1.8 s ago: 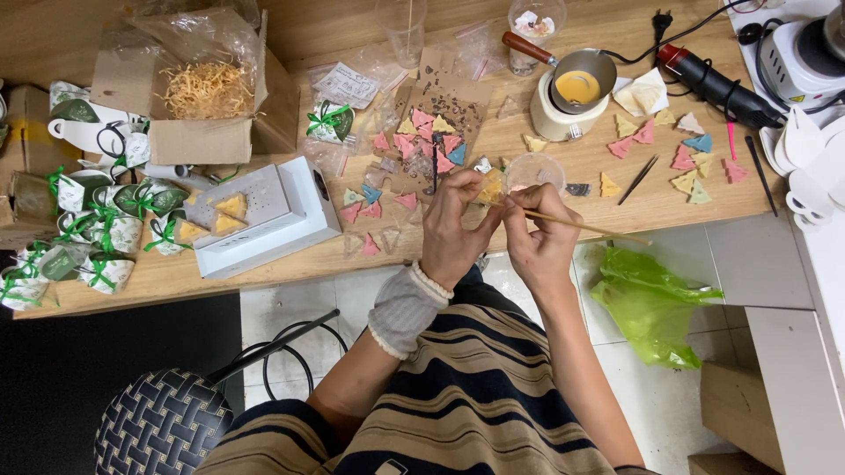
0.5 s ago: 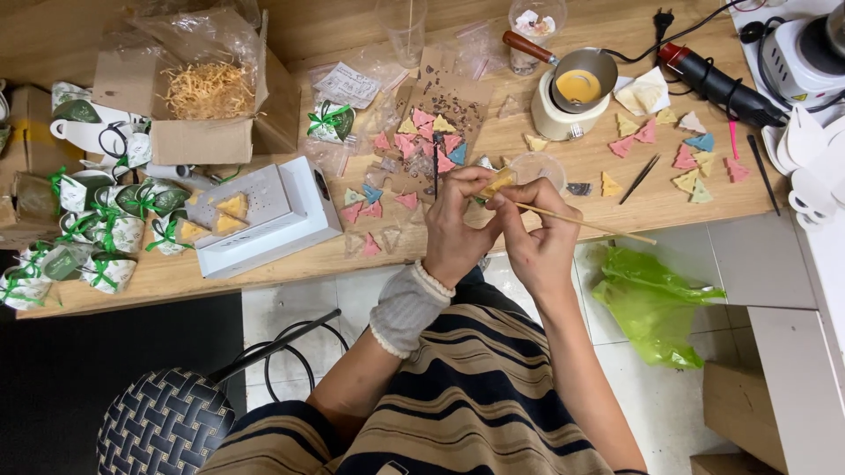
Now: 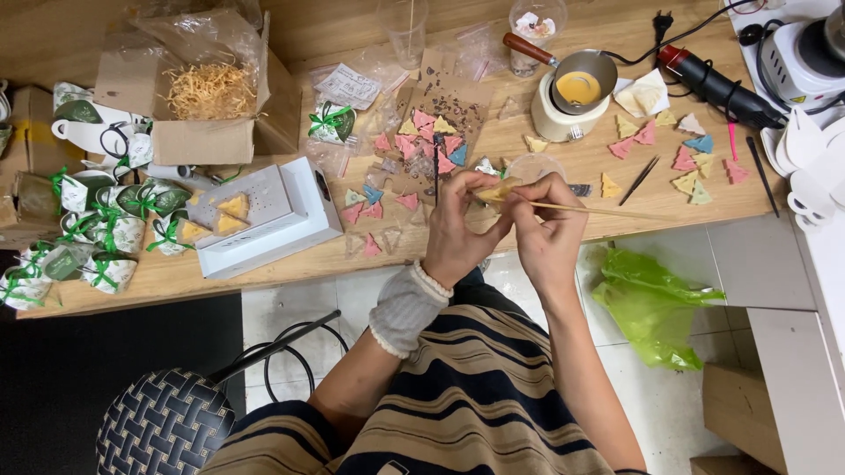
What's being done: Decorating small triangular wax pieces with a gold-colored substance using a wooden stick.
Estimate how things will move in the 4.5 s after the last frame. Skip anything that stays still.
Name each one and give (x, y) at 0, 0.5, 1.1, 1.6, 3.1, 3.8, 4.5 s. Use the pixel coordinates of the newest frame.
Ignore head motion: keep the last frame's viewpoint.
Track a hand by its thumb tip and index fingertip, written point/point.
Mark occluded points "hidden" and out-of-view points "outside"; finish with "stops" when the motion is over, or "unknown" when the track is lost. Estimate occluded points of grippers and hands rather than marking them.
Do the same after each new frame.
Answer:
yellow tree-shaped wax piece: (494, 193) (492, 195) (490, 191) (507, 163) (537, 181) (549, 178) (566, 137)
thin wooden stick: (591, 211) (591, 214) (601, 218) (655, 196) (608, 143) stops
small metal fork: (578, 190) (578, 190) (578, 190) (578, 190) (604, 173) (554, 191) (568, 193)
clear plastic triangular mold: (494, 193) (492, 195) (490, 191) (507, 163) (537, 181) (549, 178) (566, 137)
left hand: (512, 212)/(479, 174) (510, 216)/(481, 177) (509, 212)/(473, 171) (521, 177)/(504, 131) (536, 205)/(540, 169) (556, 193)/(550, 162) (576, 159)/(565, 124)
right hand: (514, 197)/(516, 202) (515, 198)/(514, 203) (526, 199)/(528, 203) (633, 187)/(622, 189) (628, 182)/(625, 187) (554, 209)/(544, 209) (569, 217)/(554, 214)

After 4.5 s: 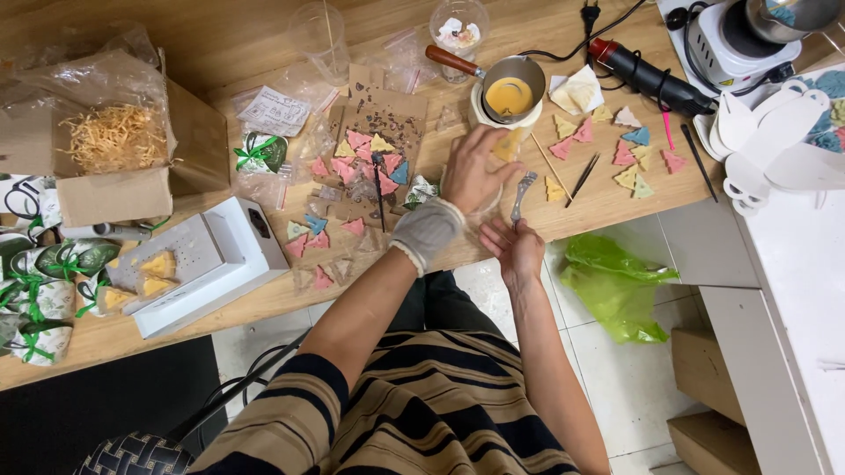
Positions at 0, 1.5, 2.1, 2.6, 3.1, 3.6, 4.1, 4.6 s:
yellow tree-shaped wax piece: (508, 146) (466, 185) (467, 185) (464, 188) (461, 186) (485, 191) (469, 203) (463, 194)
small metal fork: (520, 197) (502, 190) (553, 164) (535, 171) (522, 180) (516, 180) (504, 180) (504, 180)
clear plastic triangular mold: (508, 146) (467, 184) (468, 184) (466, 187) (462, 185) (486, 189) (470, 200) (468, 194)
left hand: (521, 168)/(506, 133) (469, 206)/(466, 157) (468, 204)/(462, 158) (463, 206)/(457, 164) (449, 186)/(457, 186) (471, 195)/(480, 187) (469, 210)/(467, 179) (458, 200)/(452, 172)
right hand: (524, 221)/(509, 218) (534, 191)/(532, 206) (531, 180)/(532, 200) (556, 176)/(551, 196) (536, 187)/(541, 180) (496, 187)/(494, 172) (481, 205)/(476, 186) (480, 190)/(483, 172)

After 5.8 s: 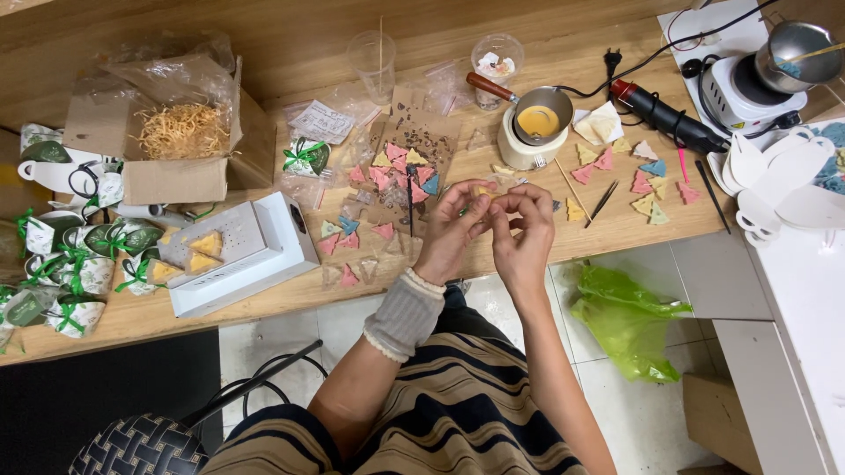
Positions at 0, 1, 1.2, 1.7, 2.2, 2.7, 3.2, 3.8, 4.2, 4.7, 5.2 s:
yellow tree-shaped wax piece: (483, 194) (509, 200) (515, 205) (513, 209) (514, 211) (507, 217) (483, 224) (507, 205) stops
small metal fork: (541, 187) (541, 187) (541, 187) (541, 187) (541, 187) (541, 187) (537, 197) (576, 179) (553, 188) stops
clear plastic triangular mold: (481, 198) (404, 201) (280, 225) (233, 255) (249, 243) stops
left hand: (480, 199)/(483, 187) (404, 203)/(400, 198) (288, 233)/(274, 235) (256, 248)/(213, 253) (383, 219)/(399, 218) (485, 212)/(505, 214) (460, 212)/(482, 214) (490, 197)/(509, 189) (500, 201)/(511, 186) (501, 208)/(510, 191) (497, 208)/(505, 193)
right hand: (494, 205)/(495, 204) (523, 200)/(524, 202) (528, 207)/(530, 209) (529, 211)/(529, 212) (531, 211)/(531, 211) (527, 213)/(529, 207) (547, 214)/(557, 202) (595, 183)/(589, 181) (560, 187)/(556, 191) stops

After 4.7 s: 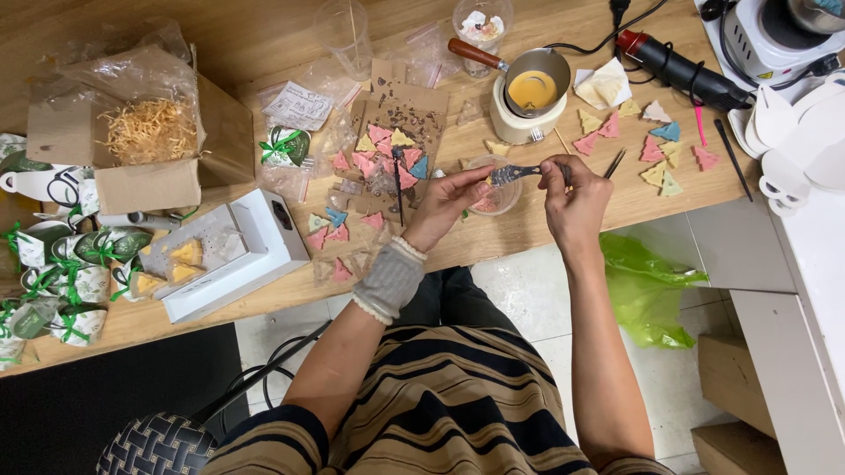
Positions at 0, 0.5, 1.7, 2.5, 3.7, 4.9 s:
left hand: (482, 189)/(492, 168) (479, 188)/(488, 170) (480, 193)/(485, 171) (480, 188)/(487, 171) (477, 174)/(482, 169) (473, 171)/(477, 166)
right hand: (546, 160)/(545, 164) (548, 162)/(547, 166) (542, 166)/(540, 165) (531, 172)/(531, 169) (544, 170)/(547, 171) (534, 173)/(535, 173)

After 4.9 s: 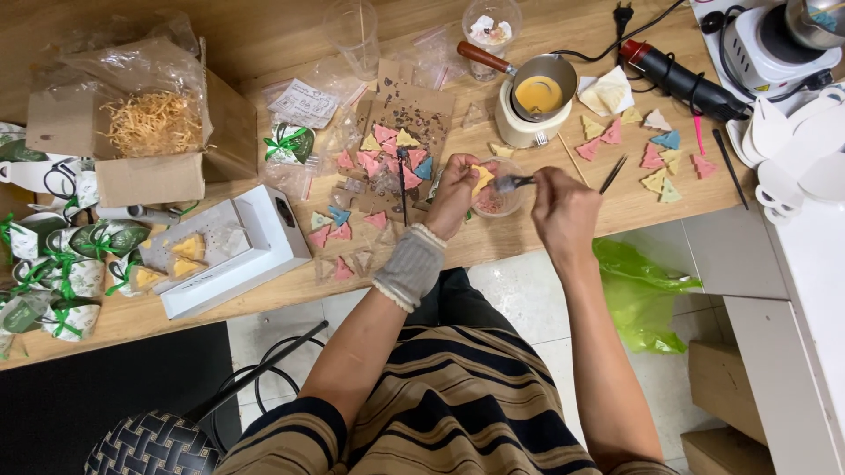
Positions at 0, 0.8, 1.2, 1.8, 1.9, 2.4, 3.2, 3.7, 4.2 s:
yellow tree-shaped wax piece: (482, 178) (481, 174) (484, 173) (483, 173) (484, 172) (487, 175) (491, 169) (413, 193) (284, 257)
small metal fork: (520, 181) (511, 177) (512, 176) (542, 187) (546, 194) (552, 189) (535, 201) (550, 203) (550, 203)
thin black brush: (403, 186) (403, 186) (403, 186) (403, 186) (403, 186) (403, 186) (403, 186) (403, 186) (391, 172)
left hand: (477, 170)/(481, 165) (478, 167)/(482, 162) (482, 165)/(486, 159) (485, 174)/(488, 167) (486, 175)/(489, 167) (491, 177)/(493, 168) (473, 148)/(497, 145) (391, 181)/(413, 174) (255, 252)/(271, 237)
right hand: (541, 171)/(541, 172) (528, 172)/(530, 171) (529, 169)/(529, 168) (566, 178)/(561, 182) (568, 187)/(563, 191) (564, 177)/(570, 186) (546, 204)/(560, 197) (584, 183)/(587, 198) (403, 193)/(415, 180)

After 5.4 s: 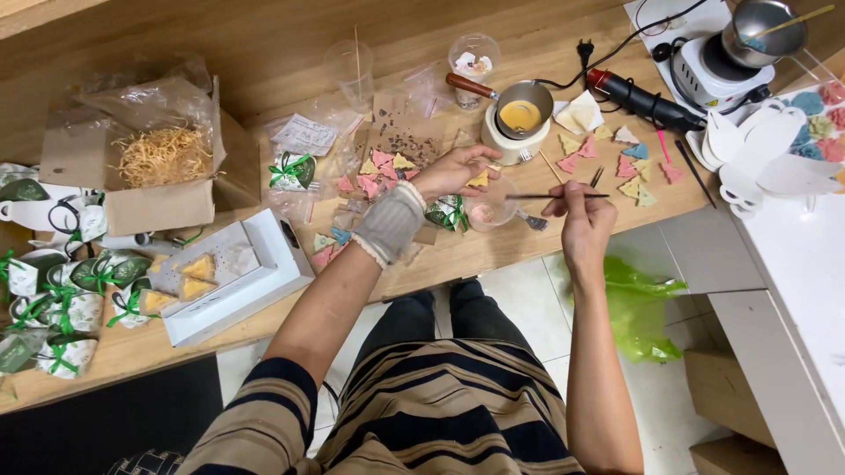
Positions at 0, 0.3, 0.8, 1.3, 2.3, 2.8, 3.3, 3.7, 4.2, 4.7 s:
thin black brush: (557, 197) (553, 192) (547, 196) (540, 200) (540, 197) (543, 193) (547, 189) (548, 192) (533, 192) (528, 193)
left hand: (485, 163)/(500, 159) (482, 171)/(497, 169) (482, 161)/(497, 162) (487, 158)/(500, 161) (484, 153)/(500, 156) (490, 136)/(499, 170) (492, 135)/(504, 170) (493, 135)/(502, 175) (494, 136)/(504, 178) (497, 137)/(500, 181)
right hand: (570, 181)/(551, 190) (561, 177)/(542, 188) (555, 181)/(536, 191) (547, 186)/(531, 198) (547, 189)/(529, 193) (542, 185)/(529, 192) (553, 183)/(538, 187) (550, 182)/(534, 190) (537, 183)/(526, 190) (537, 185)/(526, 194)

